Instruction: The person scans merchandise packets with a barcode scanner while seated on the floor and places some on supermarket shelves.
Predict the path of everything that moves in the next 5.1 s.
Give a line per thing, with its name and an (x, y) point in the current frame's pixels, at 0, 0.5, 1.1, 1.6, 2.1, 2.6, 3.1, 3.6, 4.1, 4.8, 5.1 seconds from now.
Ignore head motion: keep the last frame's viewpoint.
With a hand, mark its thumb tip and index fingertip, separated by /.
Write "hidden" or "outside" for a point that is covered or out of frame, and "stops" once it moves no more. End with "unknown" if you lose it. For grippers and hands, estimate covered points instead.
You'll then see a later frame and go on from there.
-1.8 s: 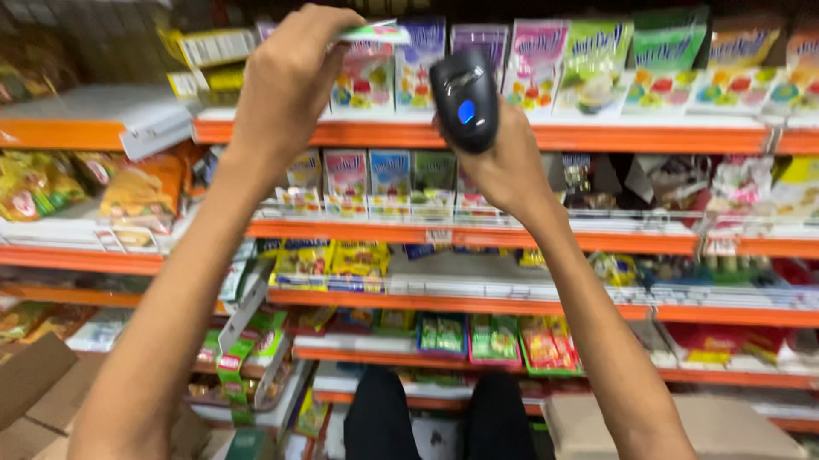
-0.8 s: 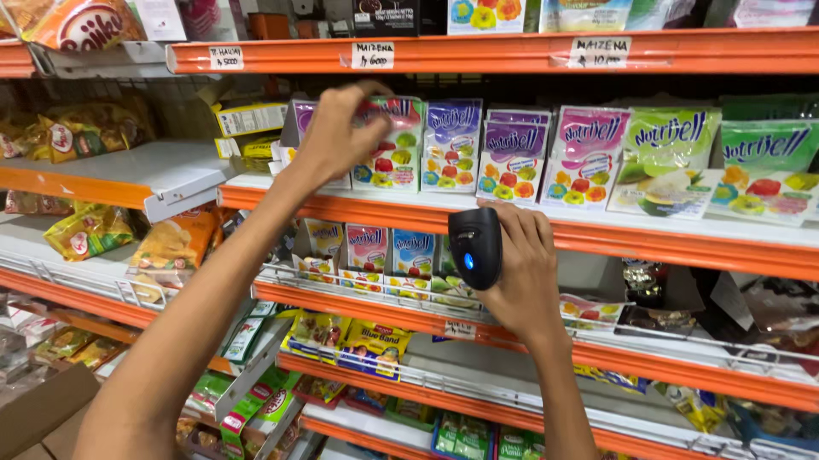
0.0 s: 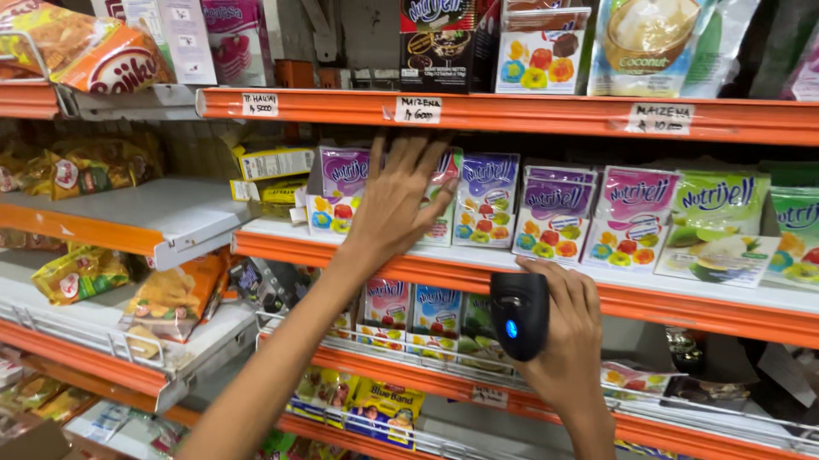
black barcode scanner: (518, 313) (504, 288) outside outside outside outside outside outside outside outside outside
green and red Nutrijell packet: (438, 194) (404, 168) hidden hidden hidden hidden hidden hidden hidden hidden hidden
left hand: (452, 186)/(440, 138) (430, 180)/(422, 176) outside outside outside outside outside outside outside outside outside
right hand: (502, 328)/(520, 273) (479, 277)/(501, 241) outside outside outside outside outside outside outside outside outside

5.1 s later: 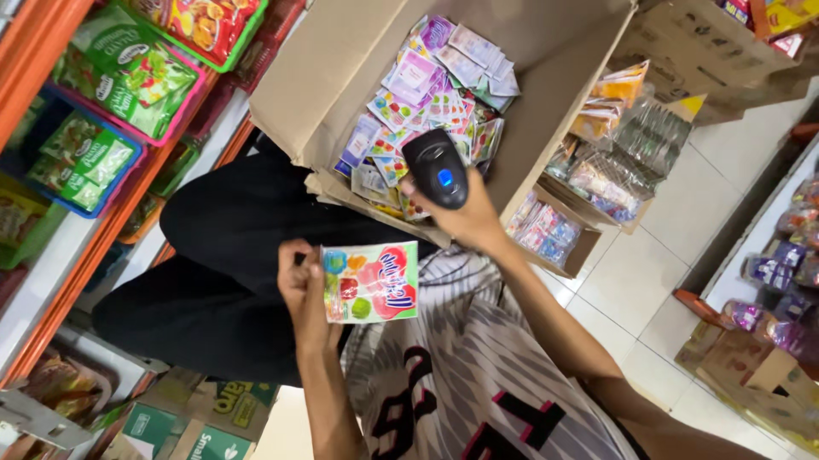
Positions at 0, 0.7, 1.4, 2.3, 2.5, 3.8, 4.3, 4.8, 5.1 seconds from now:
black barcode scanner: (436, 167) (458, 144) (331, 234) (319, 236) (316, 232) (295, 211) (314, 192) (307, 196) (315, 181)
green and red Nutrijell packet: (370, 281) (252, 277) (222, 320) (225, 341) (145, 362) (239, 250) (245, 277) (295, 279) (274, 256)
left hand: (326, 258)/(313, 249) (239, 247)/(203, 233) (175, 303)/(149, 297) (154, 332)/(132, 306) (134, 352)/(115, 314) (263, 273)/(194, 247) (260, 274)/(156, 247) (288, 288)/(230, 227) (248, 278)/(155, 246)
right hand: (403, 192)/(410, 181) (415, 180)/(411, 165) (316, 277)/(310, 262) (307, 276)/(303, 259) (304, 273)/(302, 257) (284, 256)/(294, 245) (288, 239)/(286, 213) (305, 262)/(301, 223) (289, 249)/(306, 219)

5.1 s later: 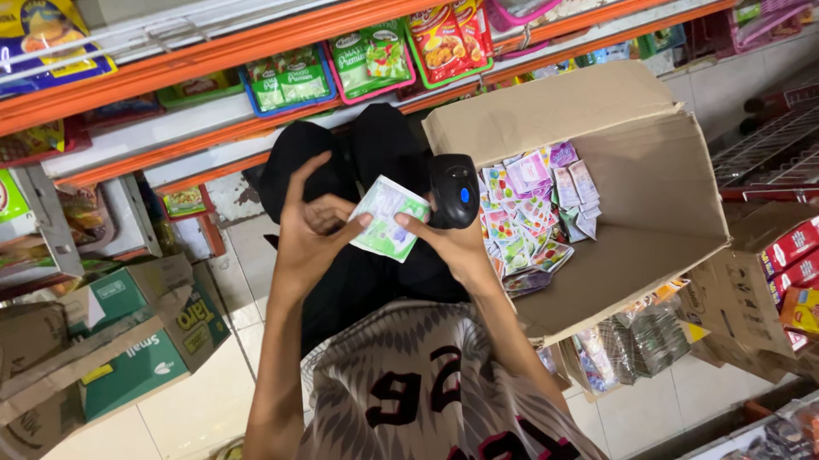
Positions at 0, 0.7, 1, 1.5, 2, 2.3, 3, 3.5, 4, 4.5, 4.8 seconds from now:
black barcode scanner: (453, 190) (406, 253) (400, 248) (454, 206) (456, 208) (457, 166) (300, 25) hidden hidden hidden hidden
green and red Nutrijell packet: (389, 218) (349, 171) (359, 175) (254, 202) (351, 175) (382, 214) outside hidden hidden hidden hidden
left hand: (370, 219)/(334, 157) (335, 189)/(326, 158) (337, 193)/(331, 165) (307, 205)/(297, 186) (345, 207)/(332, 190) (343, 201)/(329, 180) (59, 326)/(4, 305) unknown
right hand: (401, 221)/(425, 210) (404, 275)/(402, 261) (404, 269)/(409, 258) (420, 218)/(435, 228) (422, 220)/(432, 222) (428, 180)/(420, 165) (138, 165)/(217, 91) unknown

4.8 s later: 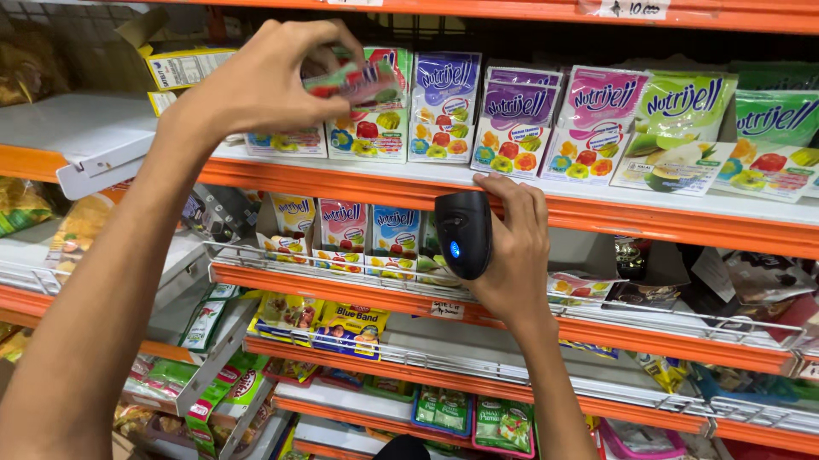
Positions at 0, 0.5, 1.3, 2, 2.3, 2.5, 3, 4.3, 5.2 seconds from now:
black barcode scanner: (463, 234) (459, 232) (462, 228) (464, 226) (466, 225) (468, 223) (470, 228) (582, 415) outside
green and red Nutrijell packet: (357, 84) (380, 99) (391, 90) (388, 82) (377, 64) (377, 64) (377, 64) hidden hidden
left hand: (336, 115)/(344, 67) (382, 70)/(375, 66) (412, 86)/(381, 40) (413, 79)/(386, 32) (408, 103)/(399, 53) (419, 114)/(410, 45) (410, 112)/(404, 73) (467, 312)/(458, 291) outside
right hand: (449, 248)/(465, 207) (448, 246)/(459, 210) (447, 240)/(462, 204) (446, 235)/(466, 198) (451, 230)/(468, 195) (453, 226)/(468, 191) (455, 232)/(471, 195) (572, 345)/(590, 337) outside

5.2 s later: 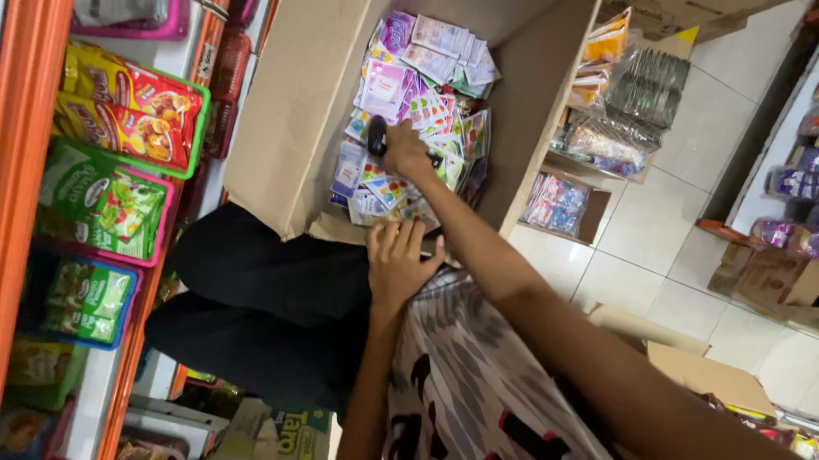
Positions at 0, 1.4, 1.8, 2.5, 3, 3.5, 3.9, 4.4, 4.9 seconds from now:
black barcode scanner: (377, 135) (371, 109) (426, 112) (135, 347) (24, 404) (20, 390) (0, 382) (19, 377) (66, 414)
purple and white jelly packets: (384, 89) (385, 158) (398, 169) (160, 386) (117, 418) (88, 416) (46, 421) (24, 414) outside
left hand: (439, 238)/(420, 223) (434, 235)/(418, 221) (390, 240)/(375, 220) (139, 433)/(63, 433) outside/(29, 421) outside/(39, 398) (36, 454)/outside (54, 424)/(14, 414) outside
right hand: (382, 165)/(390, 143) (382, 136)/(383, 121) (423, 165)/(412, 126) (157, 390)/(170, 375) (79, 432)/(42, 411) (53, 432)/(53, 415) (23, 434)/(35, 409) (30, 422)/(50, 406) (96, 439)/(107, 411)

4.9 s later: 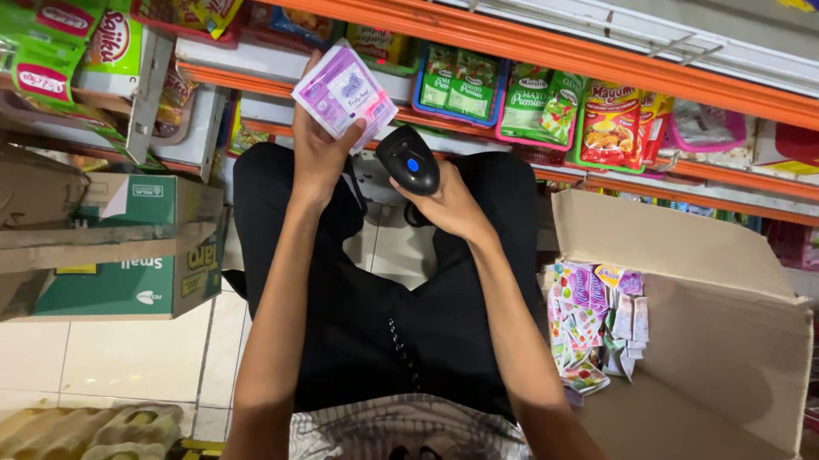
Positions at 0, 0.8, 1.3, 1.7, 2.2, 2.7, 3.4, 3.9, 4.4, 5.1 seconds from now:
black barcode scanner: (408, 160) (453, 137) (454, 136) (449, 136) (452, 135) (452, 138) (446, 144) (475, 137) (456, 148) (458, 137)
purple and white jelly packets: (344, 95) (366, 127) (386, 155) (392, 159) (392, 155) (387, 150) (388, 155) (402, 178) (393, 146) (380, 153)
left hand: (364, 128)/(316, 58) (376, 150)/(358, 114) (387, 163)/(378, 130) (394, 171)/(390, 136) (395, 171)/(388, 135) (393, 169)/(382, 117) (399, 175)/(384, 110) (410, 199)/(412, 133) (368, 144)/(358, 117) (350, 134)/(346, 123)
right hand: (392, 184)/(406, 183) (409, 159)/(420, 153) (405, 162)/(423, 146) (405, 165)/(422, 158) (406, 168)/(421, 147) (408, 171)/(424, 159) (408, 170)/(426, 162) (424, 162)/(440, 147) (418, 180)/(438, 171) (429, 156)/(437, 158)

